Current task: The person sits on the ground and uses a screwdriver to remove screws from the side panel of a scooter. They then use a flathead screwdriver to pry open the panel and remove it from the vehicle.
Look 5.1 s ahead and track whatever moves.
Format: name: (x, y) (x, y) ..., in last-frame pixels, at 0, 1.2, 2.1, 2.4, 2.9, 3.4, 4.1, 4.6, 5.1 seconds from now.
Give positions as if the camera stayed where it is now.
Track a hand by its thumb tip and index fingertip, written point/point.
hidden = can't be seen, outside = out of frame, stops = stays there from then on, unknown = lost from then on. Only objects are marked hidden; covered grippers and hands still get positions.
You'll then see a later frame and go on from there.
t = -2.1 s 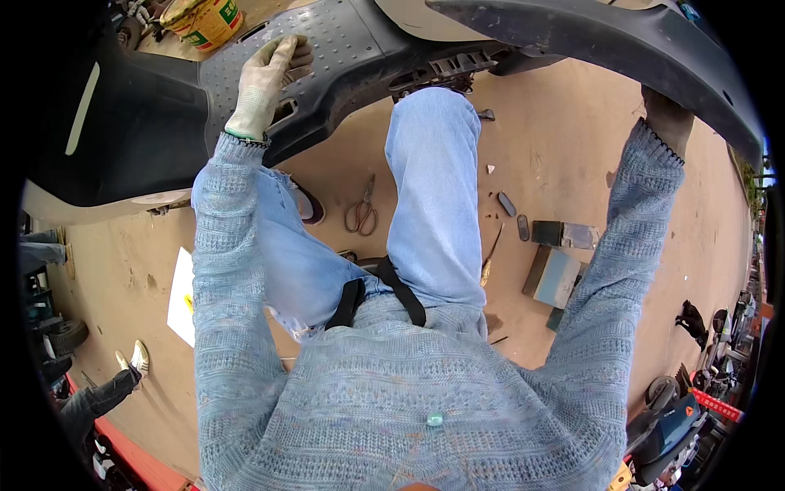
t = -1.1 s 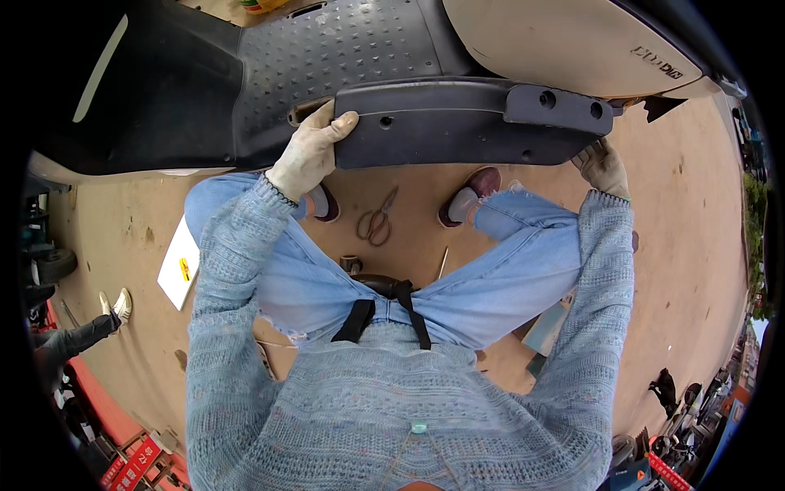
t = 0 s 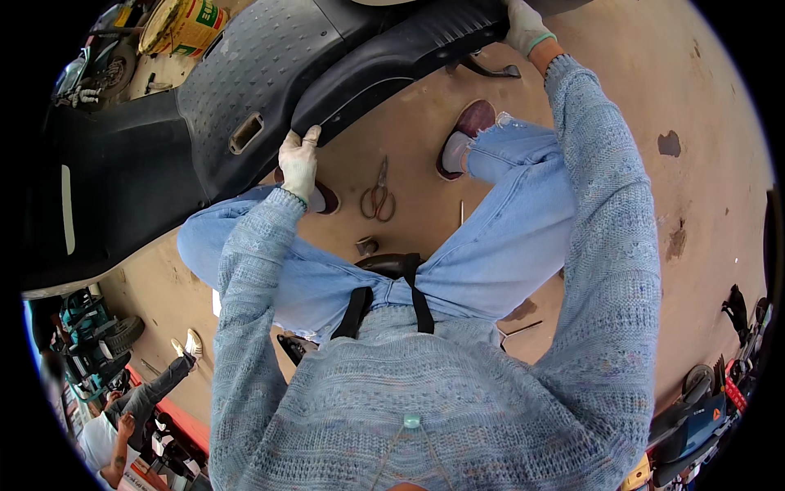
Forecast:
black plastic scooter side panel: (392, 59) (416, 56) (413, 45) (402, 48) (395, 52) (409, 45) (414, 44) (424, 45) (407, 51)
wooden-handled screwdriver: (525, 241) (525, 241) (525, 241) (525, 241) (525, 241) (525, 241) (525, 241) (523, 231) (543, 168)
left hand: (316, 127)/(311, 123) (343, 131)/(334, 135) (323, 122)/(335, 126) (311, 125)/(327, 125) (297, 129)/(323, 123) (304, 126)/(329, 120) (306, 124)/(332, 120) (318, 123)/(340, 126) (317, 134)/(337, 134)
right hand: (496, 16)/(498, 2) outside/(498, 12) outside/(506, 15) outside/(497, 9) (469, 7)/(490, 3) outside/(493, 12) (629, 139)/(617, 135) (514, 239)/(522, 238) (541, 178)/(548, 174)

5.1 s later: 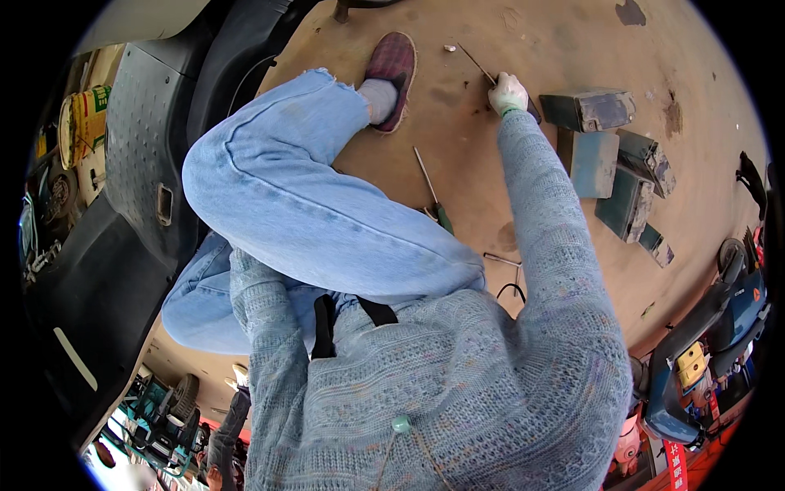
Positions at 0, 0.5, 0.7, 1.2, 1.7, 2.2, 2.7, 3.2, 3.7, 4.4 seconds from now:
black plastic scooter side panel: (239, 49) (228, 67) (238, 44) stops
wooden-handled screwdriver: (489, 77) (478, 104) (476, 94) (445, 55) (483, 252) (385, 415) (430, 346) (436, 376) (413, 424) (421, 232)
left hand: (233, 159)/(255, 146) (238, 164)/(256, 150) (240, 170)/(245, 164) (302, 190)/(306, 183) (250, 242)/(255, 219) (334, 275)/(357, 257) (355, 298)/(369, 279) (318, 267)/(326, 254) (267, 278)/(278, 268) (263, 265)/(268, 260)
right hand: (494, 88)/(500, 81) (477, 113)/(495, 107) (475, 109)/(489, 106) (467, 106)/(476, 103) (507, 50)/(503, 42) (377, 305)/(371, 283) (362, 275)/(368, 280) (376, 277)/(377, 279) (385, 312)/(396, 309) (422, 187)/(426, 179)

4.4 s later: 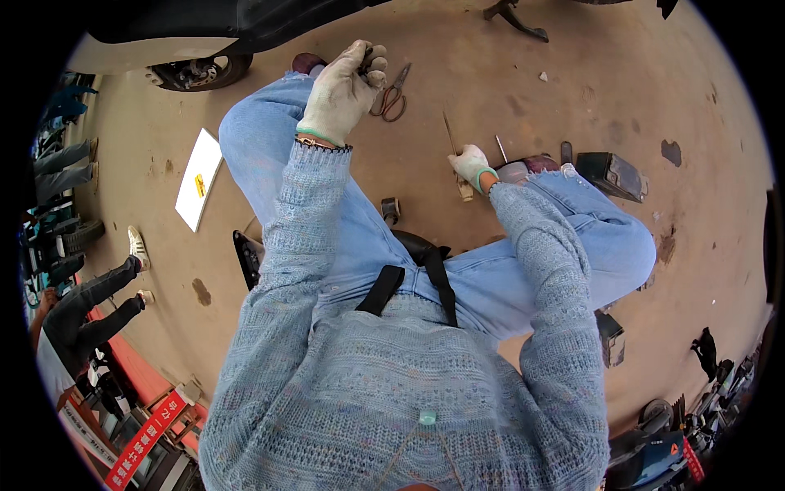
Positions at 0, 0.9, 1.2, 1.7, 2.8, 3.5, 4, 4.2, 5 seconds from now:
wooden-handled screwdriver: (456, 160) (449, 140) stops
green-handled screwdriver: (502, 150) (502, 150) (502, 150) hidden (624, 238) (642, 276) (649, 103) (612, 70) (584, 40)
small dark screw: (367, 54) hidden hidden hidden (604, 40) (620, 65) outside outside (597, 3)
left hand: (354, 47)/(364, 46) (330, 56)/(345, 55) (334, 63)/(348, 61) (330, 72)/(342, 69) (568, 19)/(591, 44) (616, 42)/(626, 64) outside outside outside
right hand: (457, 157)/(461, 156) (484, 122)/(491, 118) (539, 50)/(540, 54) (524, 191)/(529, 192) (589, 254)/(606, 215) (604, 280)/(624, 243) (656, 168)/(642, 140) (626, 126)/(613, 112) (593, 66)/(588, 62)

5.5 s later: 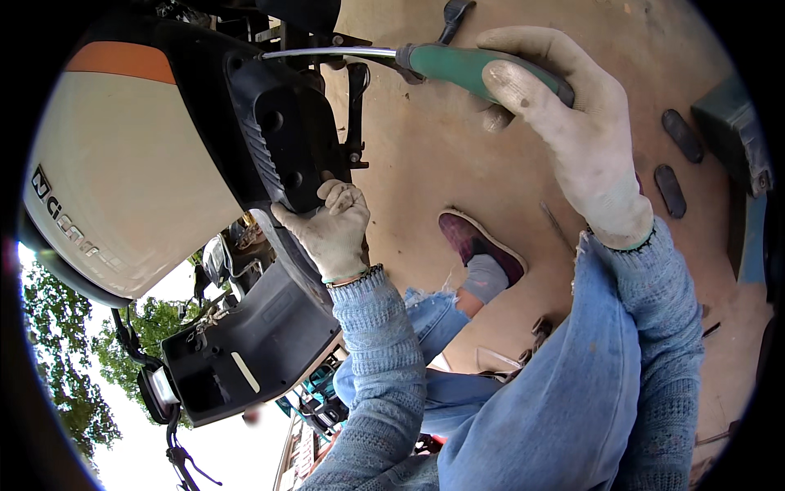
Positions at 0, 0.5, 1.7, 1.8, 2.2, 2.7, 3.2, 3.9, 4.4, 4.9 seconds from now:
green-handled screwdriver: (417, 59) (414, 63) (417, 59) (416, 60) (417, 62) (416, 64) (405, 62) (379, 61) (360, 87) (365, 81)
small dark screw: (259, 56) (260, 61) (262, 55) (263, 56) (266, 58) (268, 61) (261, 64) (251, 74) hidden hidden
right hand: (496, 71)/(484, 46) (496, 77)/(484, 49) (505, 75)/(488, 48) (505, 75)/(489, 49) (504, 76)/(487, 49) (502, 76)/(485, 51) (488, 54)/(479, 46) (431, 56)/(438, 29) (394, 124)/(380, 87) (415, 136)/(393, 95)

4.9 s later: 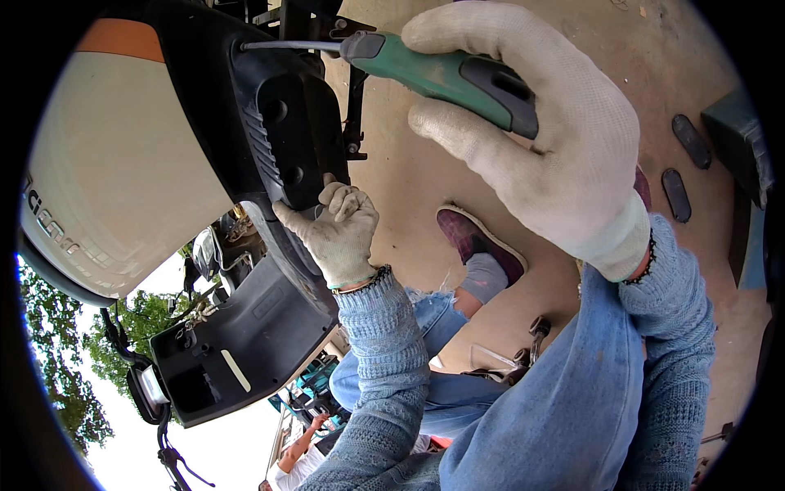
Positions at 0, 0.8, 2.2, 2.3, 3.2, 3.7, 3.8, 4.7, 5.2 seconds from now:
black plastic scooter side panel: (290, 142) (291, 144) (289, 140) (291, 140) (295, 167) (306, 170) stops
green-handled screwdriver: (383, 55) (324, 81) (317, 58) (319, 49) (349, 35) (376, 22) (376, 17) (379, 18) (393, 11)
left hand: (269, 209)/(325, 178) (273, 213)/(326, 173) (264, 203)/(325, 172) (267, 203)/(324, 171) (288, 176)/(334, 160) (288, 168)/(331, 148) (287, 168)/(330, 151) (288, 170)/(327, 154) (288, 172)/(326, 156)
right hand: (437, 123)/(418, 73) (407, 176)/(348, 121) (329, 145)/(334, 15) (345, 120)/outside (445, 33)/outside (476, 22)/(480, 6) (472, 28)/outside outside outside

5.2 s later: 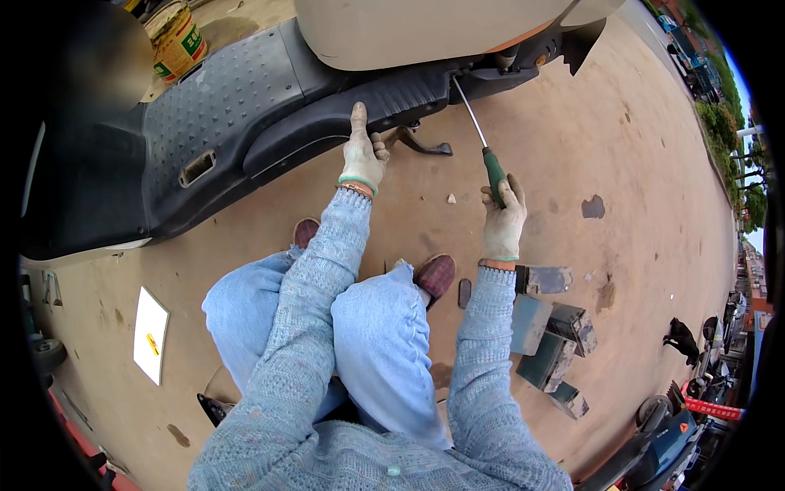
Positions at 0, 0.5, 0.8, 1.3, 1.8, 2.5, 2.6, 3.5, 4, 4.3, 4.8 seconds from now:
right hand: (518, 182)/(505, 174) (503, 180)/(506, 175) (505, 176)/(506, 172) (519, 177)/(516, 170) (516, 178)/(506, 170) (515, 180)/(499, 175) (516, 181)/(499, 175) (510, 167)/(490, 169) (493, 166)/(506, 165) (505, 162)/(495, 171) (504, 163)/(496, 171)

